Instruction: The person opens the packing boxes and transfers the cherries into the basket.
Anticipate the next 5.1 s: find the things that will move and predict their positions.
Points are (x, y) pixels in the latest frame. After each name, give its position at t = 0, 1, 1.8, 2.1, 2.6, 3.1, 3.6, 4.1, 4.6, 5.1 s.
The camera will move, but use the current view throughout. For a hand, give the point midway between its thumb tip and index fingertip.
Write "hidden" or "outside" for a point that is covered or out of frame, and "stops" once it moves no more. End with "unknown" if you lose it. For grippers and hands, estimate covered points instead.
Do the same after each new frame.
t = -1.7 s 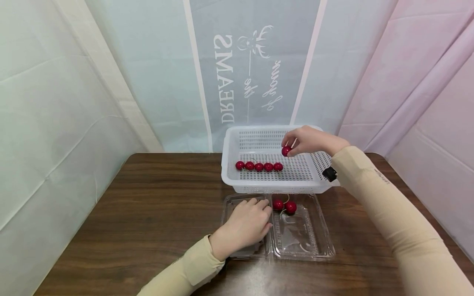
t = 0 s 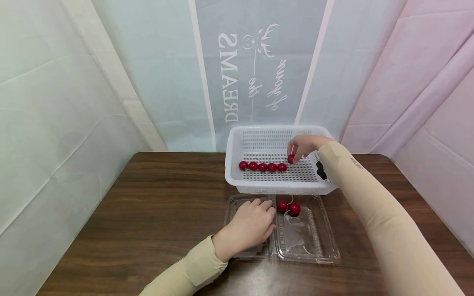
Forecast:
right hand: (296, 160) (296, 167) (296, 165) (296, 161) (302, 153) (307, 155) (309, 167) (310, 178) (312, 192) (308, 206)

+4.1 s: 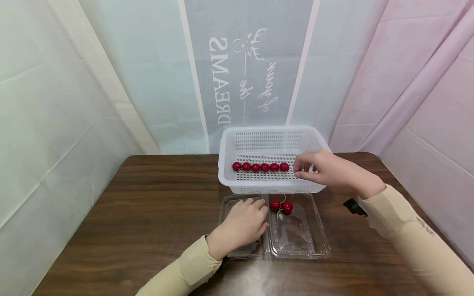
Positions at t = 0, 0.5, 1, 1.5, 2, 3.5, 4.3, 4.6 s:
right hand: (301, 176) (302, 190) (299, 203) (296, 209) (293, 207) (288, 216) stops

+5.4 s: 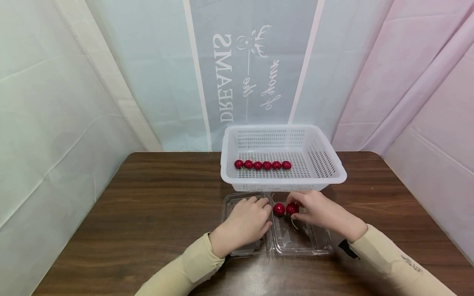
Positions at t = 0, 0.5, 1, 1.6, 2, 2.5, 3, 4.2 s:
red cherry: (293, 209) (295, 204) (298, 195) (301, 181) (302, 172) (302, 162) (298, 155) (291, 149)
right hand: (295, 213) (299, 208) (303, 199) (305, 184) (306, 175) (305, 165) (302, 159) (295, 150)

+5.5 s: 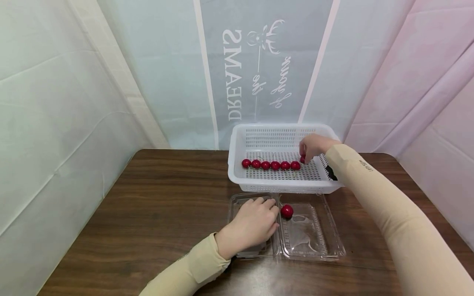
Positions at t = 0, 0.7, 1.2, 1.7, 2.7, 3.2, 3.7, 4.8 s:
right hand: (309, 160) (311, 164) (310, 166) (309, 166) (305, 155) (307, 148) (312, 152) (301, 211)

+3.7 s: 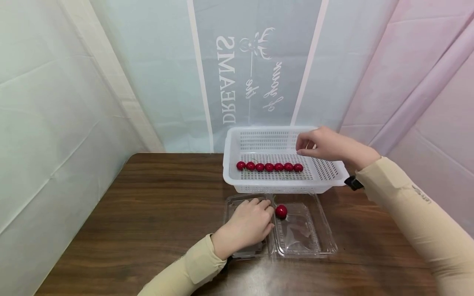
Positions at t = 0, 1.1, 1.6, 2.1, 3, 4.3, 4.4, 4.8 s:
right hand: (304, 154) (294, 210) (291, 213) (286, 214) (285, 217) (289, 214) (290, 214) (293, 214)

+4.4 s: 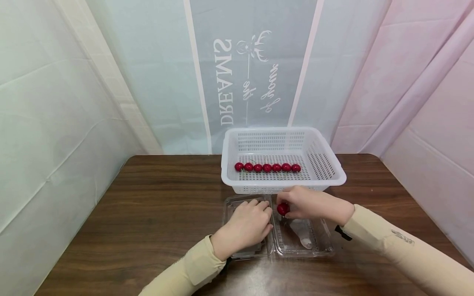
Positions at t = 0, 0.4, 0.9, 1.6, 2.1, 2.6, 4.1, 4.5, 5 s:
red cherry: (283, 209) (287, 209) (292, 206) (298, 193) (301, 176) (298, 164) (293, 152) (295, 155) (297, 159)
right hand: (288, 214) (291, 214) (296, 212) (302, 197) (305, 181) (302, 168) (298, 156) (300, 157) (304, 161)

